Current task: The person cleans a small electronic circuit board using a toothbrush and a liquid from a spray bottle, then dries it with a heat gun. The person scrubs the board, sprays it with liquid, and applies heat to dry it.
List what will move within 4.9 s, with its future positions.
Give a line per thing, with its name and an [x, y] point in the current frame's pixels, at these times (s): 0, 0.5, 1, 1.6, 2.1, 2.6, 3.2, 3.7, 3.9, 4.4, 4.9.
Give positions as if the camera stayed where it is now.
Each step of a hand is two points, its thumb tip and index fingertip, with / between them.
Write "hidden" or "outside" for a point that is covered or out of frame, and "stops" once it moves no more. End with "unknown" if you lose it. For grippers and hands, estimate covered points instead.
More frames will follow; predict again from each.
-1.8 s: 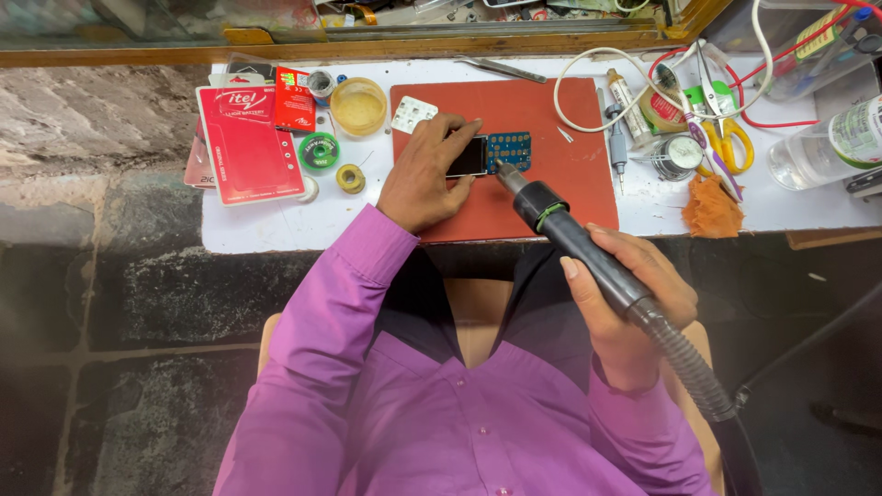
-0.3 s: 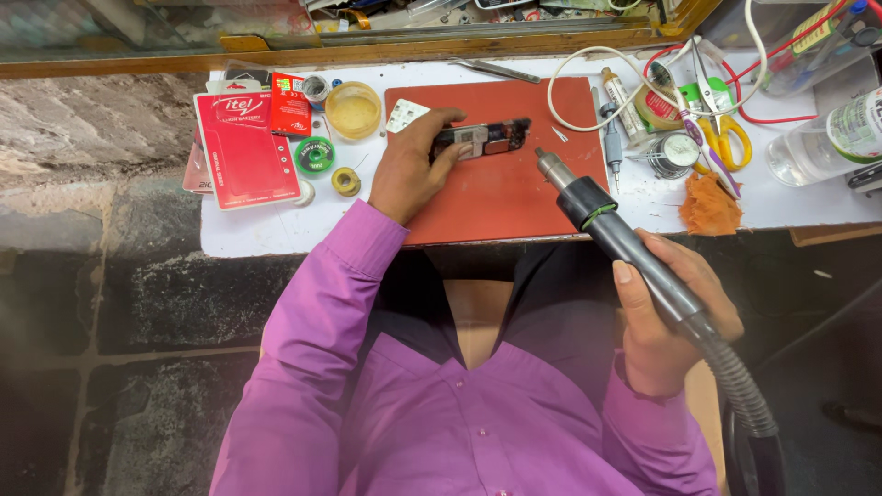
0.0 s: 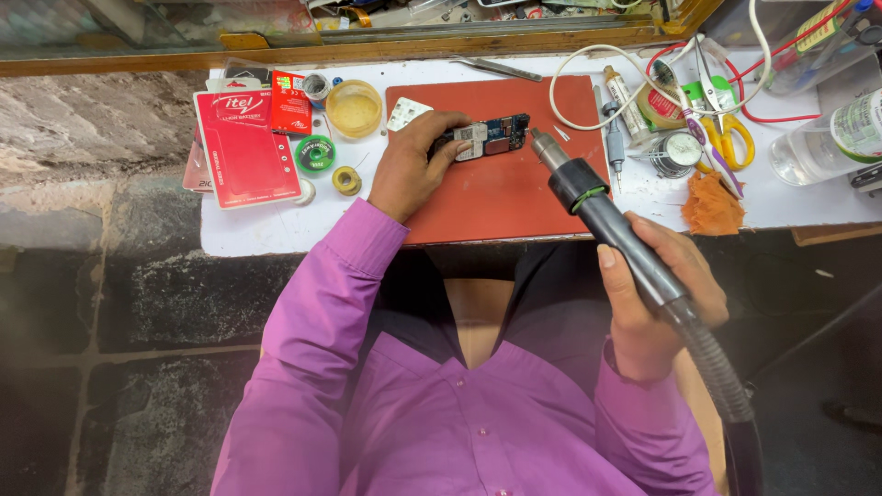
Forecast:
black heat gun: [606, 225] [601, 223] [583, 221] [585, 220] [584, 223] [585, 230] [575, 237] [583, 236] [589, 223] [596, 221] [577, 220]
left hand: [464, 145]/[464, 122] [462, 146]/[464, 124] [461, 153]/[463, 122] [452, 153]/[461, 114] [449, 153]/[461, 113] stops
right hand: [606, 248]/[634, 228] [603, 248]/[632, 228] [583, 243]/[613, 216] [582, 241]/[611, 219] [580, 243]/[609, 221] [581, 250]/[608, 229] [573, 259]/[602, 233] [583, 256]/[612, 232] [586, 247]/[618, 224] [595, 244]/[623, 224] [579, 245]/[607, 223]

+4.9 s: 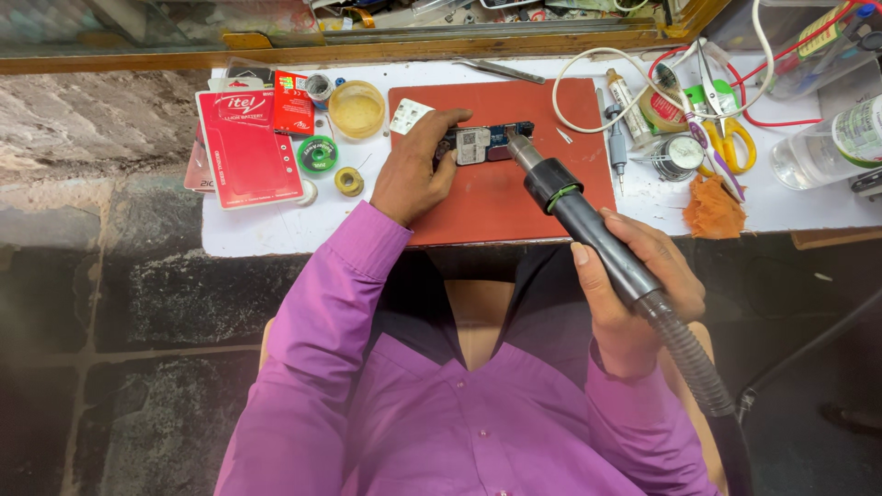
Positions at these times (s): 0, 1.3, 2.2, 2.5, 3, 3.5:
black heat gun: [580, 222] [603, 223] [583, 234] [571, 235] [608, 222] [576, 248]
right hand: [582, 247]/[610, 225] [601, 246]/[629, 228] [582, 258]/[613, 229] [570, 259]/[600, 230] [602, 246]/[631, 226] [579, 270]/[608, 241]

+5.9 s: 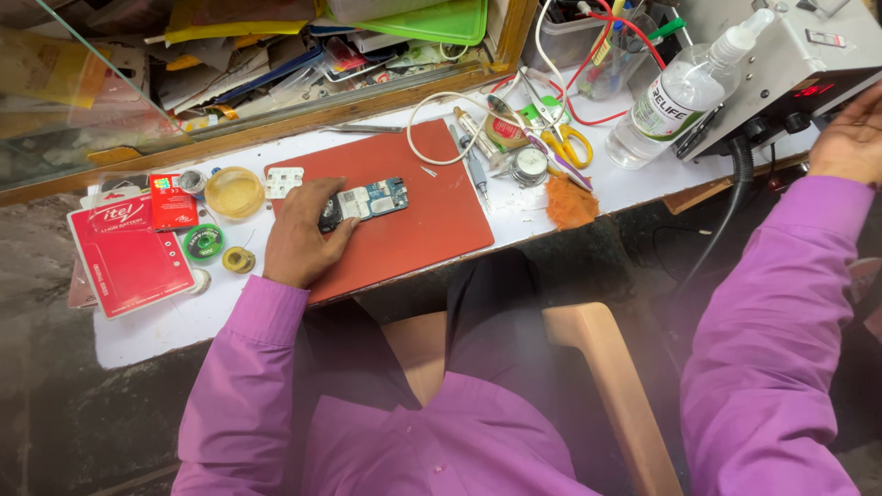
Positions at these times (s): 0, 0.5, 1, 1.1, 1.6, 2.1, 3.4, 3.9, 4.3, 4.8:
left hand: [355, 221]/[341, 182] [354, 222]/[340, 181] [368, 222]/[355, 177] [369, 223]/[357, 176] [370, 230]/[358, 181] [372, 228]/[359, 179] [366, 228]/[360, 180] [367, 227]/[359, 179] [366, 227]/[359, 179] [363, 227]/[356, 173]

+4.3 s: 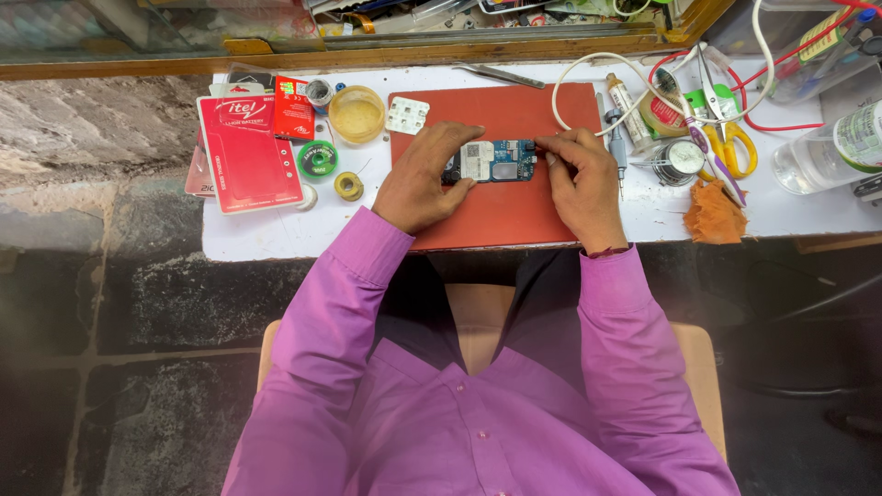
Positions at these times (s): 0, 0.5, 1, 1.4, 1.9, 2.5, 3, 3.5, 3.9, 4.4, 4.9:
left hand: [470, 184]/[480, 129] [467, 183]/[479, 121] [463, 182]/[476, 122] [413, 138]/[431, 123] [427, 145]/[436, 124] [445, 160]/[457, 141] [470, 168]/[460, 132] [494, 214]/[485, 152] [486, 211]/[485, 170] [471, 175]/[466, 151] [521, 148]/[484, 101]
right hand: [550, 150]/[536, 137] [551, 149]/[536, 137] [552, 146]/[538, 134] [552, 144]/[540, 131] [530, 176]/[528, 167] [529, 172]/[520, 157] [569, 163]/[569, 152] [733, 174]/[741, 163] [724, 140]/[732, 129] [519, 210]/[543, 178] [480, 206]/[526, 177]

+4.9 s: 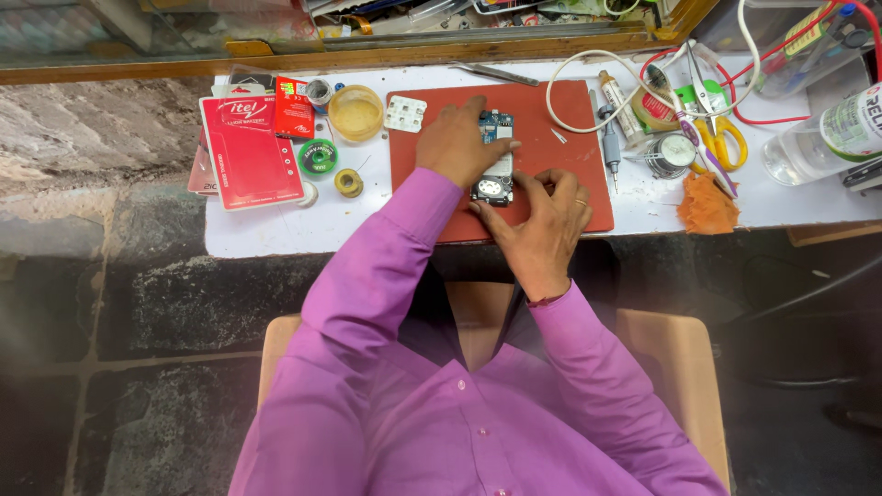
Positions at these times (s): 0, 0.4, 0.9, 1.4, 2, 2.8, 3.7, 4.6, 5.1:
small phone circuit board: [493, 157] [493, 149] [486, 140] [486, 144] [487, 140] stops
clear spray bottle: [839, 134] [839, 134] [839, 134] [858, 126] [843, 132] [752, 262] [521, 295] [512, 300] [708, 259]
left hand: [514, 149]/[478, 103] [505, 130]/[483, 93] [481, 140]/[468, 100] [483, 145]/[467, 101] [480, 149]/[443, 87] stops
right hand: [474, 205]/[518, 176] [472, 206]/[518, 175] [526, 196]/[569, 160] outside [842, 70]/[853, 62] [860, 212]/outside [543, 219]/[554, 187] [525, 230]/[534, 196] [771, 231]/[808, 202]

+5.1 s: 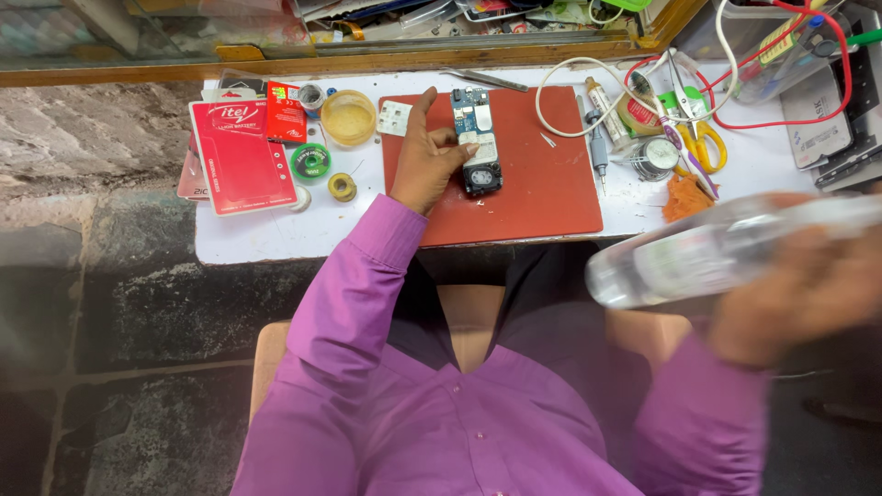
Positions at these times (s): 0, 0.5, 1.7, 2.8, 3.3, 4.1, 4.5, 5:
small phone circuit board: [475, 142] [474, 147] [463, 149] stops
clear spray bottle: [703, 256] hidden [817, 149] stops
purple and white toothbrush: [681, 146] [681, 146] [683, 135] [533, 199] [513, 219] [524, 228] [530, 229] [521, 228]
left hand: [472, 149]/[432, 91] [474, 146]/[440, 89] [463, 166]/[489, 136] [462, 175]/[473, 162] [460, 178]/[472, 162] [438, 173]/[469, 161] stops

